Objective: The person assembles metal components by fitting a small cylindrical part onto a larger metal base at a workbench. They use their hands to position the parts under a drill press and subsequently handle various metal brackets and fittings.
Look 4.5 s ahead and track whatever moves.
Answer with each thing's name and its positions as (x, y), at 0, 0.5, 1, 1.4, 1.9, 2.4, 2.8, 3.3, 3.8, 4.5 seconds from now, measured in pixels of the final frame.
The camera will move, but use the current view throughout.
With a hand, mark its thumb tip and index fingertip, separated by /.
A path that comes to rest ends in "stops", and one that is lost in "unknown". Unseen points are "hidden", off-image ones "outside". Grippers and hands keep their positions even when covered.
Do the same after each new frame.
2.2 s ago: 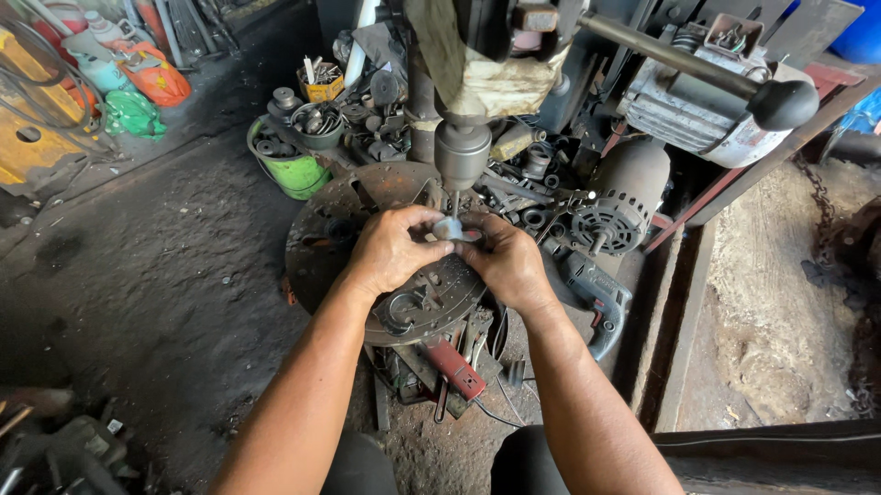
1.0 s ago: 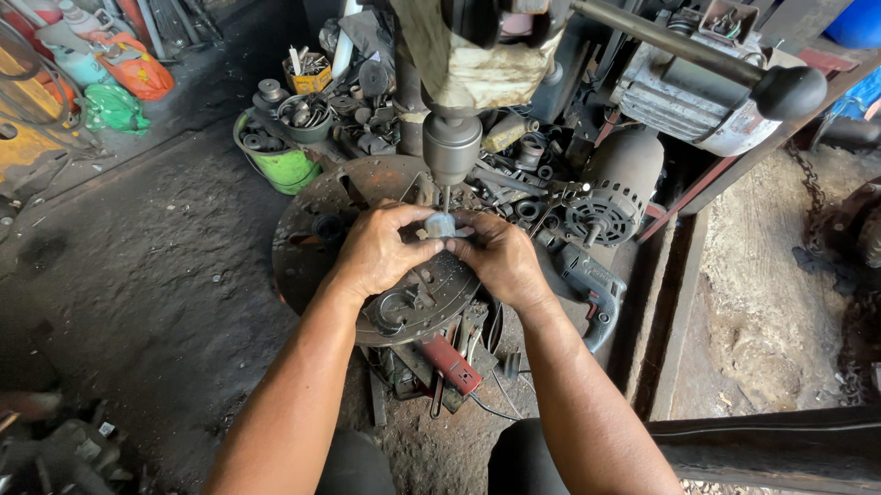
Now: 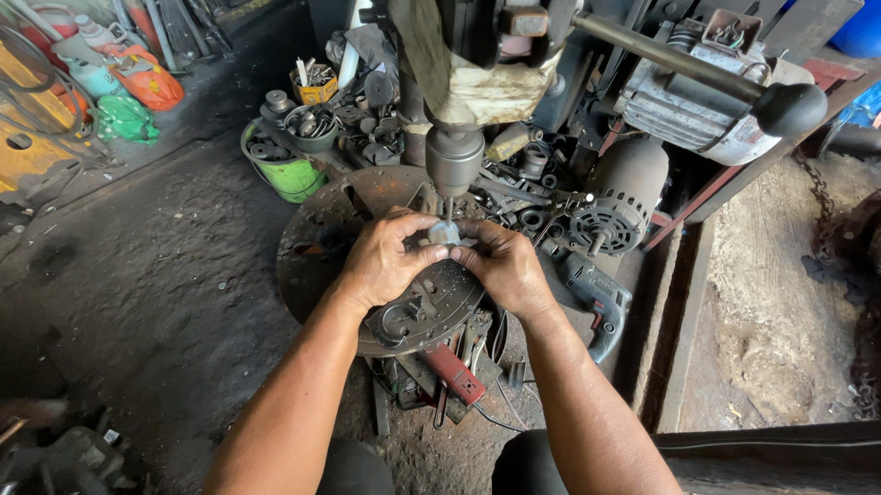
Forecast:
small gray-blue cylindrical fitting: (443, 234) (442, 232) (442, 232) (443, 230) (443, 230) (442, 228) (442, 226) (440, 225) (439, 223) (426, 218)
left hand: (445, 248)/(440, 226) (444, 249)/(440, 227) (444, 248)/(440, 225) (445, 248)/(441, 224) (446, 246)/(442, 223) (444, 243)/(438, 222) (444, 239)/(440, 222) (446, 240)/(441, 220) (445, 238)/(441, 217) (434, 238)/(425, 208)

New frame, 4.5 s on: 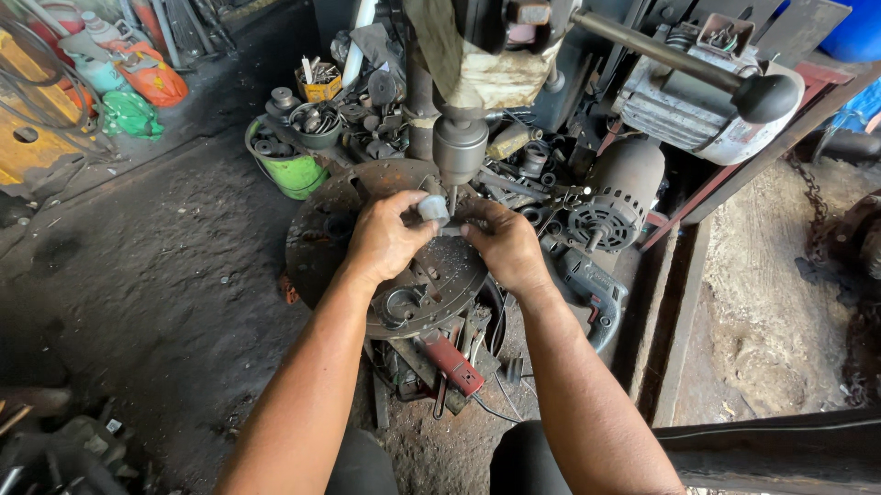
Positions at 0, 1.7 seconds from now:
small gray-blue cylindrical fitting: (432, 209) (397, 432)
left hand: (439, 228)/(431, 199) (423, 455)/(406, 415)
right hand: (457, 228)/(459, 210) (622, 242)/(619, 215)

